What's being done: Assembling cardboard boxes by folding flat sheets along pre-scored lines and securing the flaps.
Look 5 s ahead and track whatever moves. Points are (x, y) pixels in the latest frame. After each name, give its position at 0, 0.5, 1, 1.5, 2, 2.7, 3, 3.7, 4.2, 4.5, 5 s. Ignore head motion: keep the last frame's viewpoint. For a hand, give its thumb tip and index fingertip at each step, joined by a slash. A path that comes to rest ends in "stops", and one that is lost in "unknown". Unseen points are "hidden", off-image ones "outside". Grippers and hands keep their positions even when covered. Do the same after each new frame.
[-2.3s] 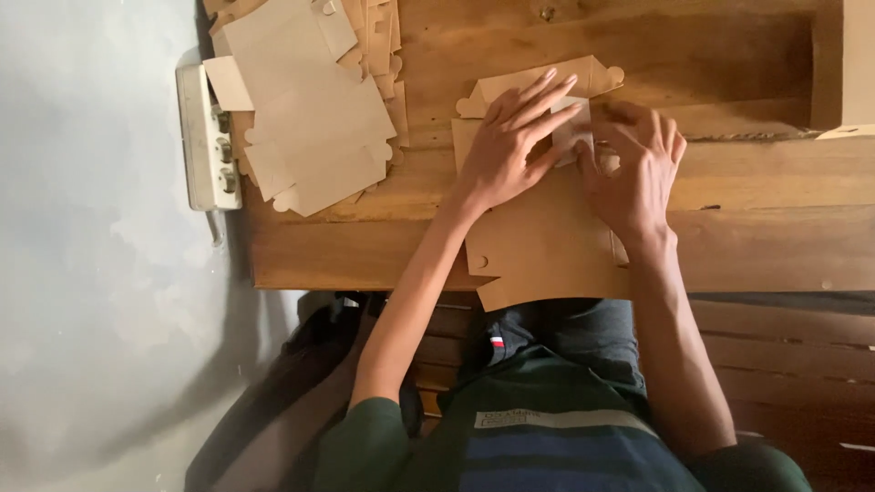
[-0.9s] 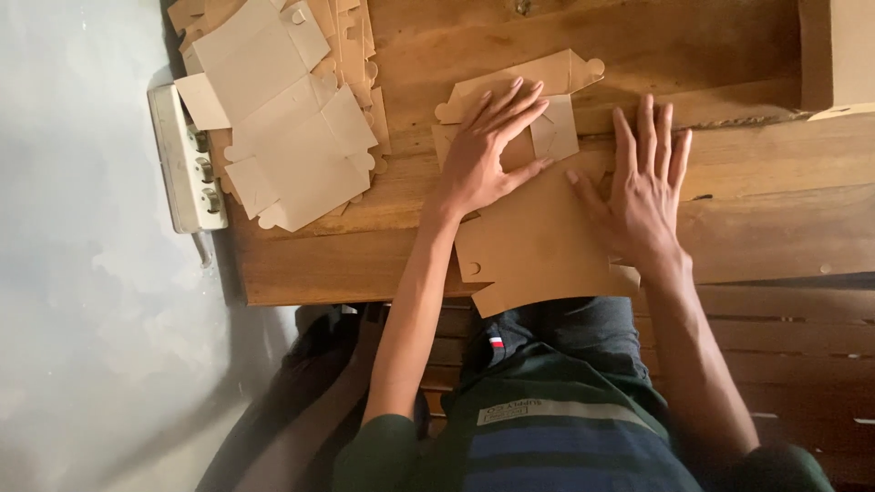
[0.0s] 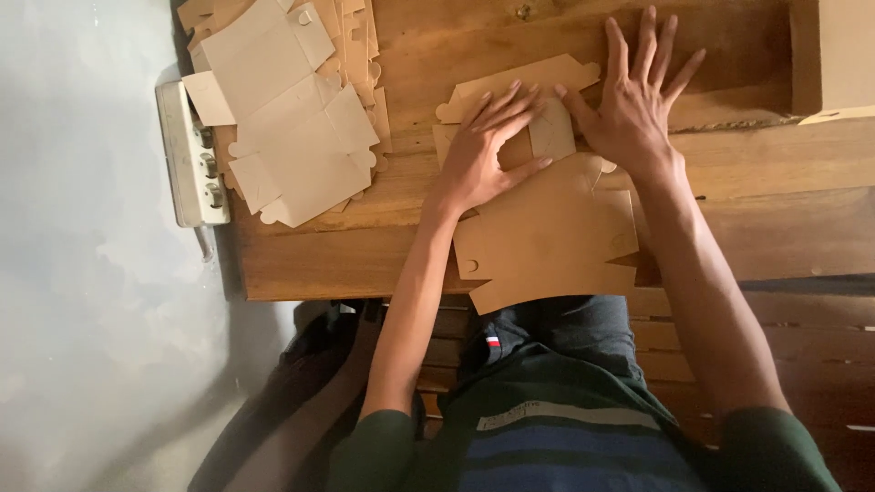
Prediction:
left hand: (551, 164)/(541, 102) (551, 165)/(542, 105) (540, 145)/(533, 100) (549, 130)/(543, 67) (554, 151)/(544, 69) (561, 155)/(545, 97) (555, 165)/(540, 108) (553, 169)/(555, 102) (556, 164)/(553, 94) (556, 165)/(551, 81) (555, 163)/(550, 83)
right hand: (562, 92)/(620, 19) (567, 163)/(628, 89) (565, 167)/(624, 94) (559, 114)/(613, 23) (571, 134)/(594, 8) (567, 131)/(594, 19) (559, 103)/(594, 19) (572, 156)/(625, 92) (564, 91)/(625, 23) (562, 80)/(620, 9) (575, 155)/(626, 90)

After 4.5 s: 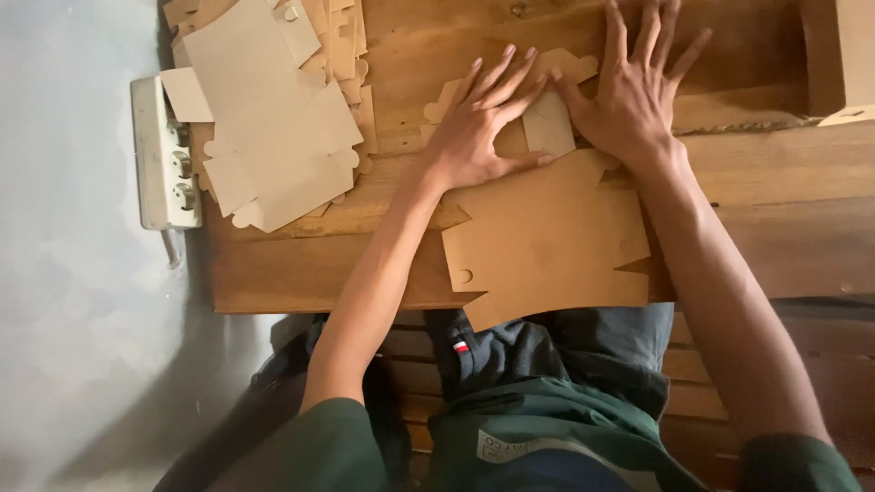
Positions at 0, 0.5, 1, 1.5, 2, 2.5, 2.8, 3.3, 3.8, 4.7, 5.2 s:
left hand: (553, 166)/(547, 77) (552, 164)/(546, 79) (551, 163)/(546, 79) (550, 169)/(544, 82) (527, 123)/(531, 70) (433, 95)/(411, 118) (441, 98)/(413, 122) (471, 116)/(467, 96) (474, 157)/(432, 111) (460, 90)/(415, 55) (467, 136)/(424, 92)
right hand: (558, 77)/(620, 2) (573, 154)/(628, 85) (569, 122)/(626, 55) (554, 81)/(620, 6) (560, 144)/(605, 59) (529, 125)/(496, 61) (530, 121)/(498, 59) (508, 111)/(500, 58) (495, 124)/(496, 59) stops

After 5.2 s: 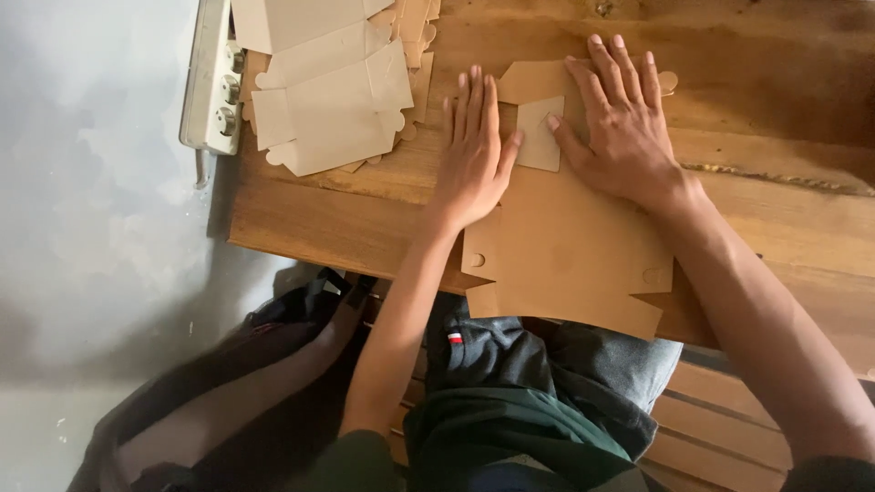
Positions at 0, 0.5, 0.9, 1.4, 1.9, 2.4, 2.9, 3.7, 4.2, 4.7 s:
left hand: (517, 132)/(485, 77) (511, 156)/(470, 105) (522, 105)/(477, 58) (523, 104)/(485, 54) (521, 157)/(473, 113) (521, 102)/(467, 59) (525, 128)/(478, 78) (523, 127)/(465, 87) (523, 84)/(466, 39) (522, 149)/(471, 100)

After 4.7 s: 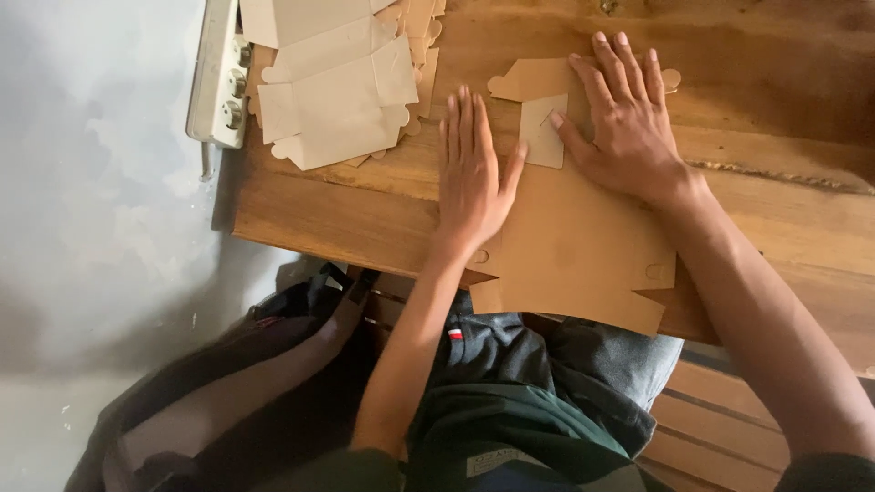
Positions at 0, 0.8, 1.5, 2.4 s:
brown die-cut cardboard box blank: (574, 195) (583, 198) (555, 138) (564, 135)
left hand: (523, 146)/(473, 96) (569, 172)/(499, 90) (559, 33)/(563, 32) (617, 128)/(593, 23)
right hand: (557, 121)/(579, 54) (600, 125)/(605, 67) (679, 91)/(690, 44) (665, 104)/(662, 82)

